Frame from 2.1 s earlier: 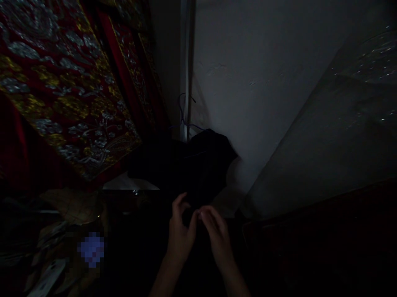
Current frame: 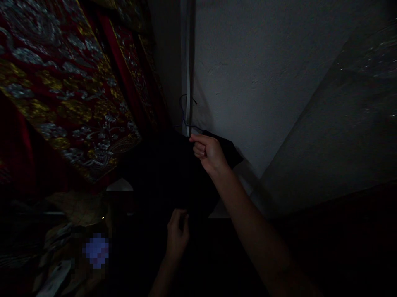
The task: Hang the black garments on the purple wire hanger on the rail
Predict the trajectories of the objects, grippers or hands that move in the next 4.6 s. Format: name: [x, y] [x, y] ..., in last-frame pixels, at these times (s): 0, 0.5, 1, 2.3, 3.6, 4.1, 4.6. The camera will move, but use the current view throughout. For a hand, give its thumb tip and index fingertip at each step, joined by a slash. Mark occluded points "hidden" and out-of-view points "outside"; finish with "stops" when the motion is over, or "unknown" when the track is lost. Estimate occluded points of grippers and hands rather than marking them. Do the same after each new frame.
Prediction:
black garment: [174, 190] [183, 198] [169, 197] [171, 214] [178, 197] [182, 202] [180, 185]
purple wire hanger: [186, 128] [186, 128] [186, 128] [186, 128] [186, 129] [184, 126] [179, 121]
left hand: [186, 213]/[189, 214] [186, 146]/[191, 146] [116, 163]/[122, 167] [163, 198]/[163, 199] [145, 139]/[152, 136] [157, 138]/[165, 125] [154, 133]/[154, 134]
right hand: [190, 134]/[191, 142] [189, 144]/[195, 152] [186, 181]/[191, 188] [204, 150]/[196, 145] [231, 143]/[230, 136] unknown

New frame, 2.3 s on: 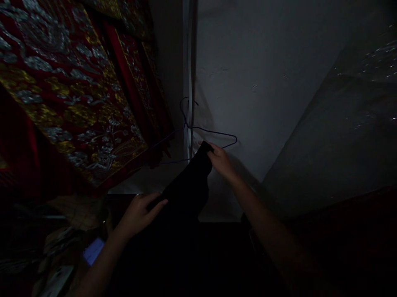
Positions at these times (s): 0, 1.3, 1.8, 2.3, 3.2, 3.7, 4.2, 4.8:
black garment: [174, 219] [181, 200] [185, 206] [183, 188] [149, 218] [174, 202] [169, 197] [169, 198]
purple wire hanger: [188, 137] [189, 133] [188, 130] [184, 124] [188, 150] [193, 134] stops
left hand: [166, 202]/[166, 203] [148, 142]/[155, 140] [160, 141]/[167, 129] [157, 137]/[157, 137] [158, 167]/[160, 167] [159, 206]/[154, 201] [168, 229]/[168, 232] [154, 218]/[129, 214]
right hand: [207, 153]/[198, 149] [233, 146]/[232, 139] unknown

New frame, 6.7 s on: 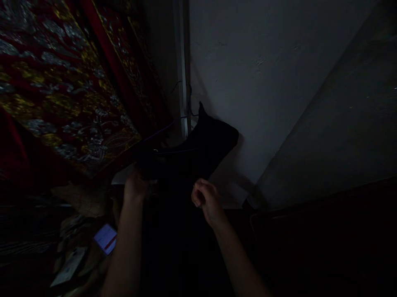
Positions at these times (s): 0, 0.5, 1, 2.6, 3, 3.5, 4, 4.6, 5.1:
black garment: [175, 194] [191, 224] [203, 221] [167, 206] [179, 204] [197, 203] [193, 191] [182, 228] [152, 227]
purple wire hanger: [186, 125] [186, 125] [186, 125] [186, 125] [196, 127] [188, 123] [188, 122] [152, 152] [148, 136]
right hand: [196, 183]/[196, 193] [196, 196]/[199, 182] [215, 171]/[209, 165] [211, 151]/[214, 156] [223, 157]/[216, 152] unknown

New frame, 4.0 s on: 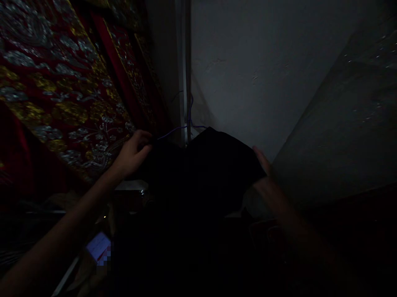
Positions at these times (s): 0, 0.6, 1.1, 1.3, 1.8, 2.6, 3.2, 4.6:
black garment: [192, 198] [182, 235] [151, 235] [154, 209] [182, 194] [182, 193] [184, 194] [174, 206]
purple wire hanger: [189, 130] [156, 160] [151, 144] [150, 139] [181, 134] stops
left hand: [152, 142]/[154, 135] [170, 155]/[176, 156] unknown
right hand: [249, 142]/[238, 150] [234, 247]/[217, 210] [203, 174]/[202, 180] [218, 134]/[217, 143] [248, 142]/[243, 146] [184, 213]/[186, 222] [191, 208]/[189, 213] [188, 193]/[190, 199]

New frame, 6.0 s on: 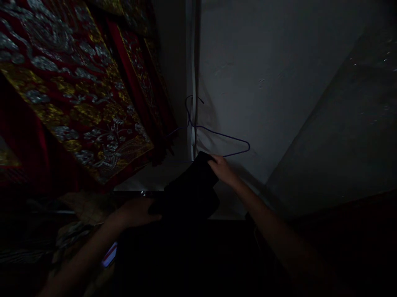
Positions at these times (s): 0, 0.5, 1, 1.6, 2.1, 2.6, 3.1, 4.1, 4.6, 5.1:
black garment: [180, 214] [179, 210] [176, 201] [178, 217] [178, 213] [194, 203] [192, 193] [151, 214] [175, 199] [182, 197]
purple wire hanger: [195, 136] [198, 136] [199, 134] [201, 140] [197, 137] [195, 131] [191, 126] [197, 143] [198, 131] [198, 137]
left hand: [160, 216]/[163, 205] [142, 173]/[152, 168] [122, 146]/[136, 140] [155, 156]/[155, 149] [163, 137]/[170, 136] [158, 134]/[163, 138] [158, 141]/[162, 140] [186, 147]/[189, 144] [163, 190]/[161, 182] unknown
right hand: [207, 160]/[204, 164] [215, 156]/[223, 164] [212, 159]/[222, 168] [211, 163]/[214, 171] [227, 163]/[225, 143] [256, 129]/[239, 142] unknown

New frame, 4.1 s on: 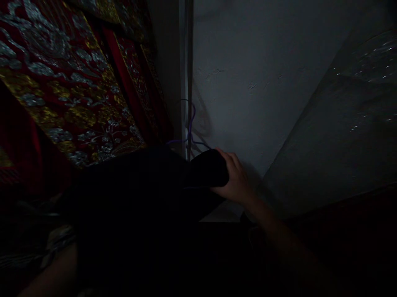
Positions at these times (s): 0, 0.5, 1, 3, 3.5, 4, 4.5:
black garment: [143, 214] [168, 200] [175, 199] [173, 201] [190, 237] [204, 227] [174, 217]
purple wire hanger: [188, 146] [188, 135] [188, 140] stops
left hand: [178, 150]/[182, 147] [156, 191]/[155, 184] unknown
right hand: [210, 182]/[214, 148] [214, 173]/[210, 140] [193, 205]/[191, 220] [194, 207]/[193, 220] [200, 210]/[202, 198] [217, 179]/[219, 184] [197, 156]/[196, 161]

